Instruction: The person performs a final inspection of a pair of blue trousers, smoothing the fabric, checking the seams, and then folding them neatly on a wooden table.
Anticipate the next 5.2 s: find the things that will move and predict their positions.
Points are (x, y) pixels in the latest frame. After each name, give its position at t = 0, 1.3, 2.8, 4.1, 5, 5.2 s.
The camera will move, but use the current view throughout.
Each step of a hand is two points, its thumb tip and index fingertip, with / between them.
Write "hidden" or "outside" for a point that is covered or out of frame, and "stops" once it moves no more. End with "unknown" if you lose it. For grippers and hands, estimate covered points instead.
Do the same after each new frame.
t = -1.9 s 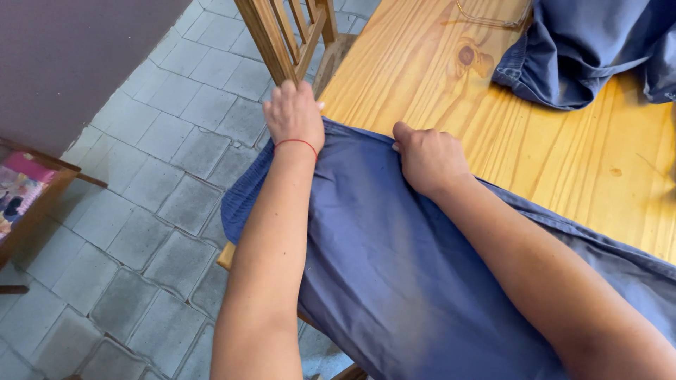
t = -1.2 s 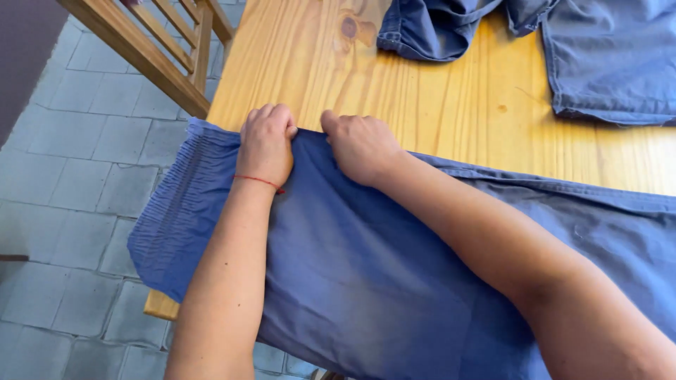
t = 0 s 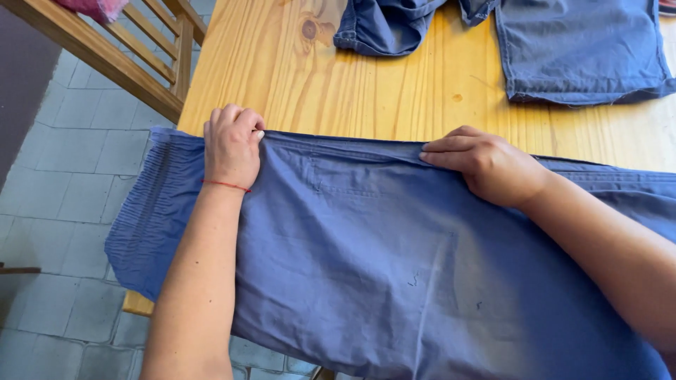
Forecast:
blue trousers with elastic waistband: (459, 259) (408, 254) (405, 259) (438, 270) (429, 250) (426, 252)
left hand: (260, 135)/(258, 132) (257, 127)/(265, 139) (303, 139)/(293, 138) (317, 141)/(316, 138) (326, 140)/(323, 135) (325, 138)/(322, 135)
right hand: (456, 158)/(423, 162) (355, 159)/(351, 148) (340, 144)/(341, 143) (343, 141)/(337, 141) (365, 142)/(369, 142) (376, 143)/(384, 145)

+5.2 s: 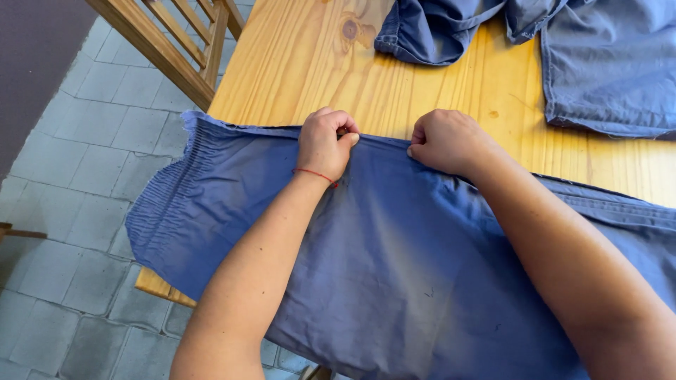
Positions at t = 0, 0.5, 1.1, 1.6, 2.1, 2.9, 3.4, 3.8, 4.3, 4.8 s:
blue trousers with elastic waistband: (449, 264) (455, 263) (460, 265) (459, 249) (468, 252) (467, 249) (472, 250) (473, 256) (484, 264) (485, 265)
left hand: (358, 137)/(356, 134) (356, 136)/(354, 134) (350, 134)/(345, 133) (355, 110)/(353, 105) (423, 161)/(425, 123) (432, 176)/(450, 140) (437, 177)/(447, 135) (469, 169)/(462, 130) (487, 187)/(497, 144) (483, 187)/(500, 146)
right hand: (411, 148)/(418, 151) (419, 145)/(429, 146) (428, 136)/(442, 138) (413, 111)/(437, 113) (437, 125)/(456, 126) (453, 129)/(454, 125) (480, 139)/(486, 135) (489, 132)/(499, 135) (527, 148)/(540, 148) (527, 159)/(540, 158)

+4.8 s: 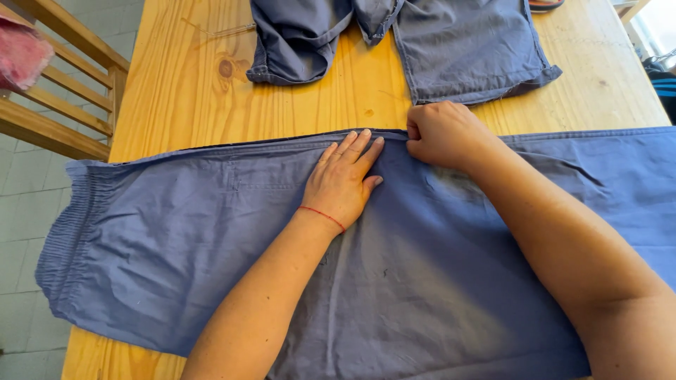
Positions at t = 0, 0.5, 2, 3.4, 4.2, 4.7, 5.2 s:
blue trousers with elastic waistband: (401, 251) (402, 250) (355, 276) (357, 263) (380, 267) (382, 269) (391, 267)
left hand: (380, 179)/(382, 140) (380, 179)/(381, 139) (381, 201)/(383, 165) (372, 150)/(358, 146) (421, 180)/(423, 160) (436, 190)/(446, 154) (463, 199)/(466, 147)
right hand: (407, 144)/(418, 140) (413, 137)/(417, 130) (417, 166)/(412, 165) (425, 149)/(440, 147) (472, 172)/(471, 172) (482, 159)/(477, 146) (487, 159)/(518, 167)

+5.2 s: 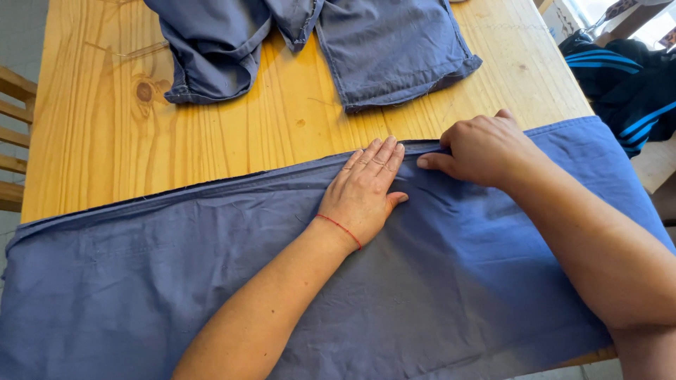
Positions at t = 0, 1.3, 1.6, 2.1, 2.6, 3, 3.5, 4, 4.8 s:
blue trousers with elastic waistband: (343, 280) (354, 276) (353, 273) (360, 281) (362, 276) (370, 281) (382, 283) (385, 288) (388, 285)
left hand: (406, 199)/(402, 147) (408, 201)/(416, 161) (408, 172)/(407, 158) (418, 149)/(417, 153) (431, 144)/(429, 148) (475, 143)/(471, 140) (475, 135)/(479, 138) (482, 134)/(477, 131) (474, 130)/(473, 133)
right hand: (422, 158)/(453, 161) (436, 149)/(434, 144) (439, 150)/(441, 144) (461, 148)/(467, 150) (506, 143)/(507, 146) (500, 147)/(501, 139) (510, 143)/(506, 138) (511, 134)/(520, 132) (575, 124)/(572, 133)

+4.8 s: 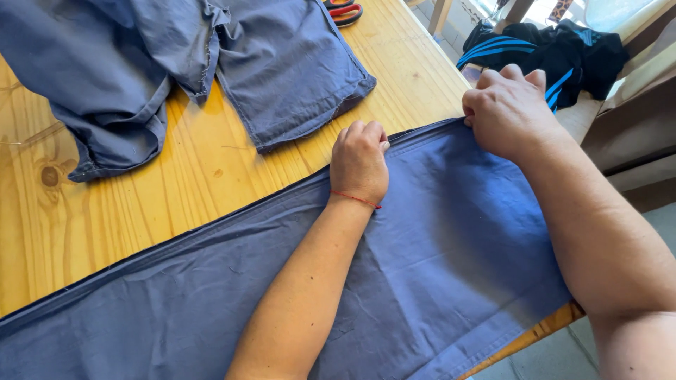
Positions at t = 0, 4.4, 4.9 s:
blue trousers with elastic waistband: (340, 311) (254, 332) outside
left hand: (383, 143)/(381, 147) outside outside
right hand: (471, 118)/(471, 126) (426, 290)/(409, 285) unknown

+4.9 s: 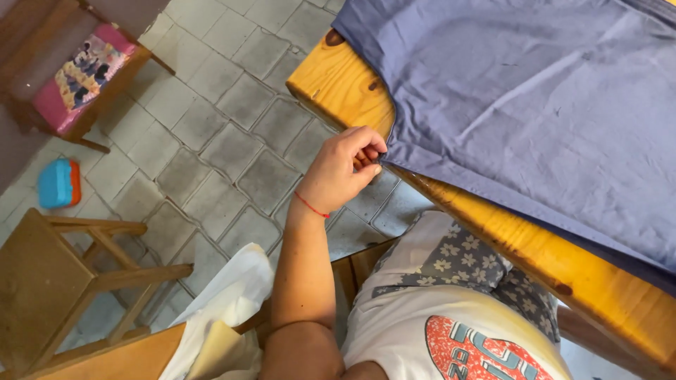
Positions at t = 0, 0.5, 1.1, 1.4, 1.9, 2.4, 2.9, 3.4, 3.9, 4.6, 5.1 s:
blue trousers with elastic waistband: (570, 116) (579, 112) (608, 135) (611, 134) (608, 135) (610, 129) (605, 127) (630, 125) (630, 125) (632, 131) (657, 146)
left hand: (375, 168)/(382, 150) (383, 150)/(392, 149) (427, 173)/(447, 179) (494, 223)/(515, 209) (506, 232)/(519, 219) (504, 230)/(515, 224) (486, 212)/(498, 198) (495, 218)/(492, 211) (481, 176)/(491, 171) (458, 182)/(457, 196) (443, 203)/(453, 197)

